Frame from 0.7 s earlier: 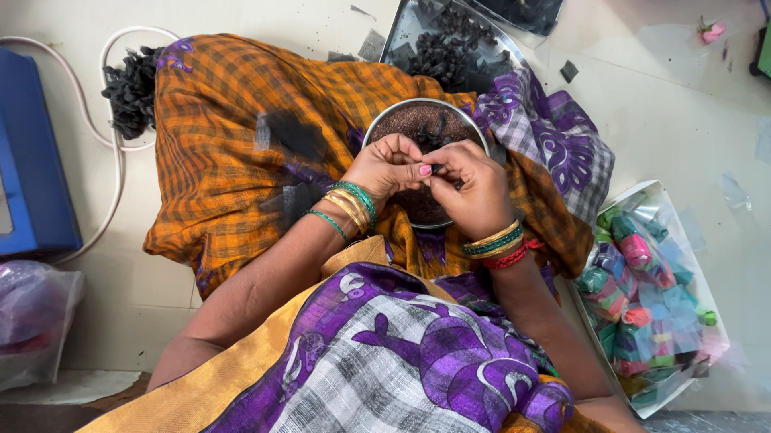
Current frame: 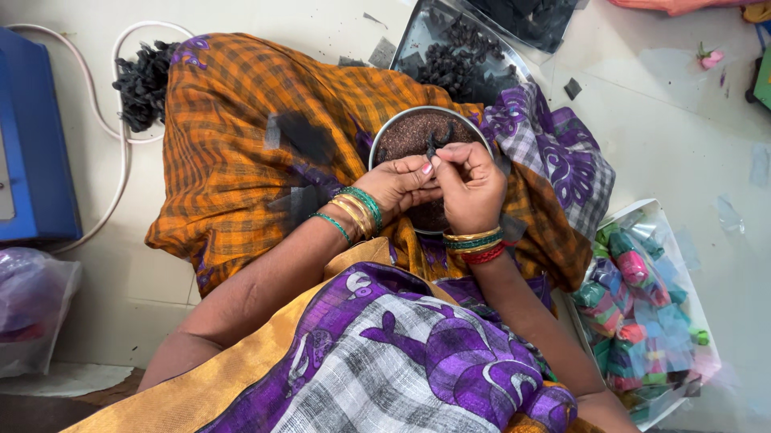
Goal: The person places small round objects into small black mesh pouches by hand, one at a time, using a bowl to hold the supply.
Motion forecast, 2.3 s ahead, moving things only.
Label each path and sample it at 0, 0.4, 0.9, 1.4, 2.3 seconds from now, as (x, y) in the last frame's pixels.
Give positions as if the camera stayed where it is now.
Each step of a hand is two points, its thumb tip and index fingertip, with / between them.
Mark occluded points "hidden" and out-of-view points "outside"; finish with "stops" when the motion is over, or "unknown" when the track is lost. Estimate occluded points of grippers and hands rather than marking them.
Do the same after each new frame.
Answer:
small black mesh pouch: (431, 149) (423, 149) (433, 161) (437, 173) (442, 170)
left hand: (428, 164)/(443, 165) (418, 154)/(443, 145) (425, 159)/(436, 161) (432, 177)/(433, 185) (433, 171)/(432, 184)
right hand: (438, 158)/(444, 155) (431, 155)/(432, 155) (425, 183)/(424, 174) (442, 174)/(439, 164) (443, 174)/(445, 163)

